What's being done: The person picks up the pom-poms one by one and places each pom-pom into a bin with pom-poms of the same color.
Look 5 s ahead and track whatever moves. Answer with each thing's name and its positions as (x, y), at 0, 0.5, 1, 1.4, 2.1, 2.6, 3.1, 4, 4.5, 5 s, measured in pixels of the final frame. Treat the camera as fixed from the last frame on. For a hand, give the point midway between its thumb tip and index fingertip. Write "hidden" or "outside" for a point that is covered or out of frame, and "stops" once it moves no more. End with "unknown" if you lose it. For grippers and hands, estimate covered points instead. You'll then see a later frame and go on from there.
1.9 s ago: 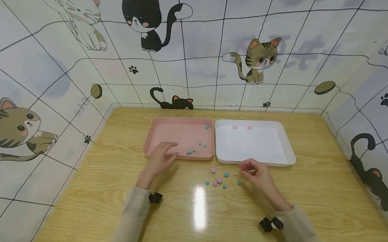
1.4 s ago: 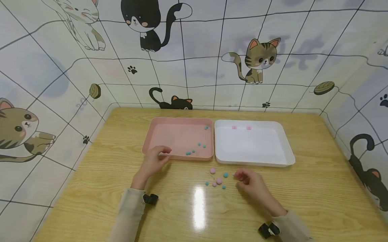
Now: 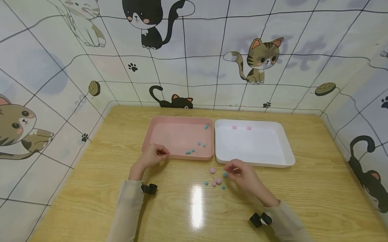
right hand: (228, 173) (215, 156) (202, 145) (197, 137) (188, 133) (185, 131) (190, 131) (208, 148) (221, 165) (223, 172)

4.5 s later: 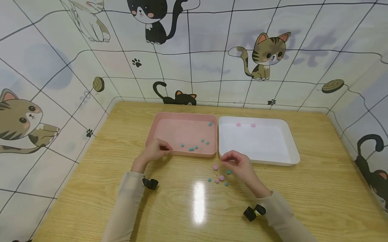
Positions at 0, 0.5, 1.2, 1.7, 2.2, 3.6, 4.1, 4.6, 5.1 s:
large teal pom-pom: (229, 172) (228, 172) (227, 173) (224, 169) (214, 156) (190, 132) (182, 148) stops
right hand: (224, 162) (226, 169) (227, 173) (224, 170) (215, 156) (190, 131) (192, 129) (194, 131) (202, 137)

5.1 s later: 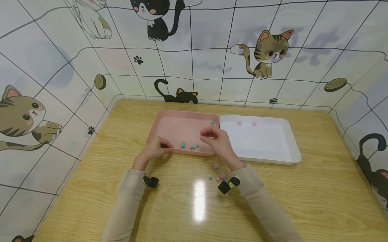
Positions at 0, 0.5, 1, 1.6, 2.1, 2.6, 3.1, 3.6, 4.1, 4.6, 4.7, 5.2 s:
small teal pom-pom: (227, 182) (227, 182) (227, 182) (227, 182) (227, 182) hidden hidden hidden hidden hidden hidden (192, 134)
right hand: (203, 135) (212, 146) (225, 165) (228, 181) (228, 182) (229, 182) (225, 174) (212, 150) (201, 136) (197, 132) stops

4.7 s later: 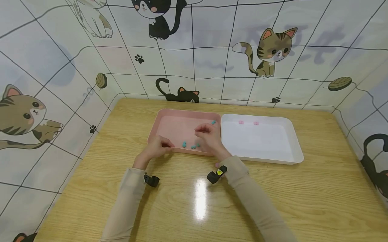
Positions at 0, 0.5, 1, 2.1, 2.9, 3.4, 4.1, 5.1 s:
small teal pom-pom: hidden (193, 134) (188, 140) stops
right hand: (198, 131) (197, 130) (197, 130) (207, 150) (210, 171) (212, 176) (212, 177) (204, 147)

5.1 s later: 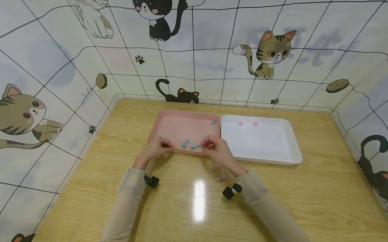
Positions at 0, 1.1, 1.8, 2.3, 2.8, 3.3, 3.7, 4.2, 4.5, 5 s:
small teal pom-pom: hidden (192, 135) (190, 143) stops
left hand: (176, 150) (176, 150) (176, 150) (176, 150) (180, 145) (194, 149) (206, 154) (219, 167) (226, 174) (223, 172)
right hand: (204, 148) (194, 134) (194, 132) (204, 135) (220, 141) (238, 145) (244, 148) (259, 151) (264, 153) (266, 157)

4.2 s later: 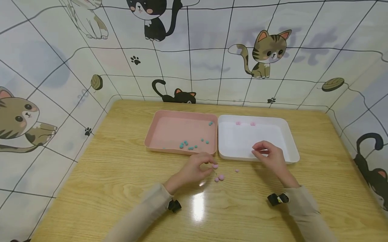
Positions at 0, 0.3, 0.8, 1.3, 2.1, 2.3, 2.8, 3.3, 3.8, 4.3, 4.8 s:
left hand: (217, 168) (224, 175) (221, 172) (221, 171) (224, 174) (229, 172) (237, 155) (244, 139) (245, 127) (246, 125) (245, 131)
right hand: (256, 151) (261, 153) (263, 157) (264, 160) stops

